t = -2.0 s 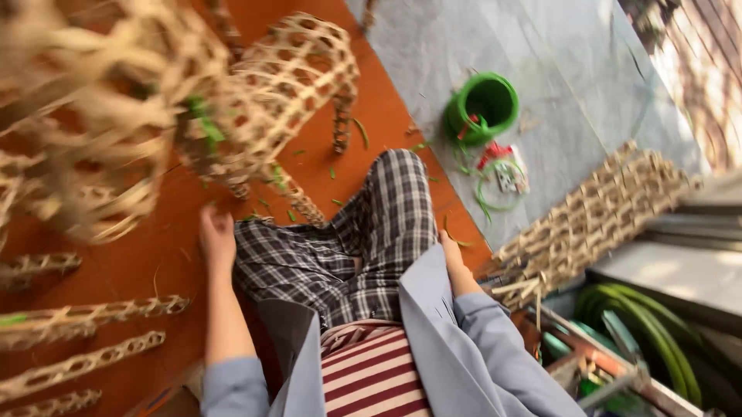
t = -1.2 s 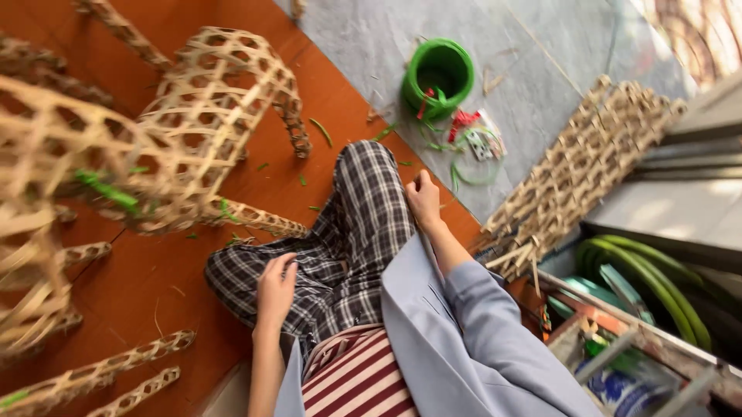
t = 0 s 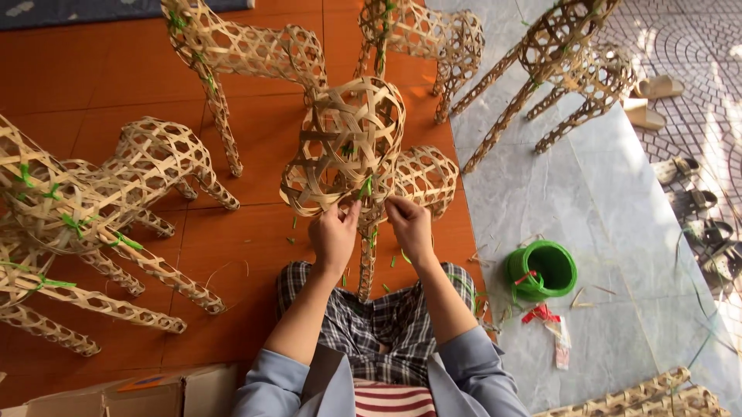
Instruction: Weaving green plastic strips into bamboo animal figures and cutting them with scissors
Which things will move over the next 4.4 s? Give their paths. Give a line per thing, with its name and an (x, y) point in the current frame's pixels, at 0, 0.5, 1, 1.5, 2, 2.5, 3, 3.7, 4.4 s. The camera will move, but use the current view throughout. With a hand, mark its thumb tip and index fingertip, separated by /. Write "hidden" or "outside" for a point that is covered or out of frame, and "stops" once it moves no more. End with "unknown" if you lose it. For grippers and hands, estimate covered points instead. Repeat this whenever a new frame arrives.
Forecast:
long green plastic strip: (407, 257) (399, 264) (390, 266) (448, 288) (377, 287) (372, 293) (374, 285) (351, 304) (366, 305)
woven bamboo animal figure: (371, 168) (369, 170) (371, 172) (367, 170) (362, 175) (360, 176) (360, 179) (365, 181) (372, 187)
left hand: (358, 205)/(349, 218) (359, 207)/(359, 225) (358, 208)/(361, 211) (349, 204)/(351, 207) (357, 212)/(350, 229) (356, 221)/(361, 218) (365, 240)/(366, 244) (365, 231)/(365, 229) (368, 227)/(370, 232)
right hand: (386, 204)/(381, 200) (379, 212)/(370, 206) (379, 209)/(378, 218) (378, 228)/(377, 211) (360, 219)/(355, 211) (362, 227)/(362, 225) (373, 222)/(372, 220) (373, 231)/(370, 233) (375, 232)/(370, 227)

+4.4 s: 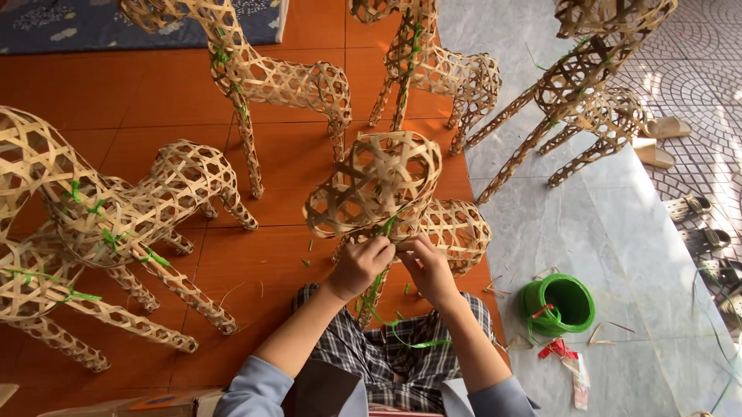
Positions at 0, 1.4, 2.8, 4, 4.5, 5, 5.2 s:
long green plastic strip: (388, 324) (391, 327) (444, 280) (435, 308) (434, 347) (429, 359) (426, 350)
woven bamboo animal figure: (394, 208) (399, 210) (389, 212) (387, 207) (369, 202) (371, 197) (375, 197)
left hand: (391, 247)/(393, 252) (397, 255)/(402, 250) (376, 248)/(379, 243) (385, 252)/(382, 257) (374, 252)/(372, 254) stops
right hand: (398, 252)/(394, 247) (396, 261)/(406, 266) (385, 261)/(379, 255) (389, 292)/(384, 274) unknown

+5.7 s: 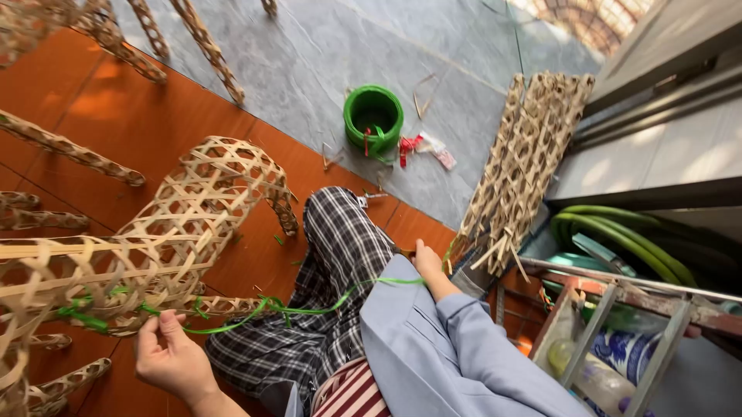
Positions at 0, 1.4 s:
long green plastic strip: (311, 310) (296, 323)
yellow-handled scissors: (406, 251) (251, 291)
woven bamboo animal figure: (133, 261) (127, 246)
left hand: (164, 308)/(169, 314) (200, 317)/(203, 313)
right hand: (411, 258)/(418, 249) (249, 315)/(262, 293)

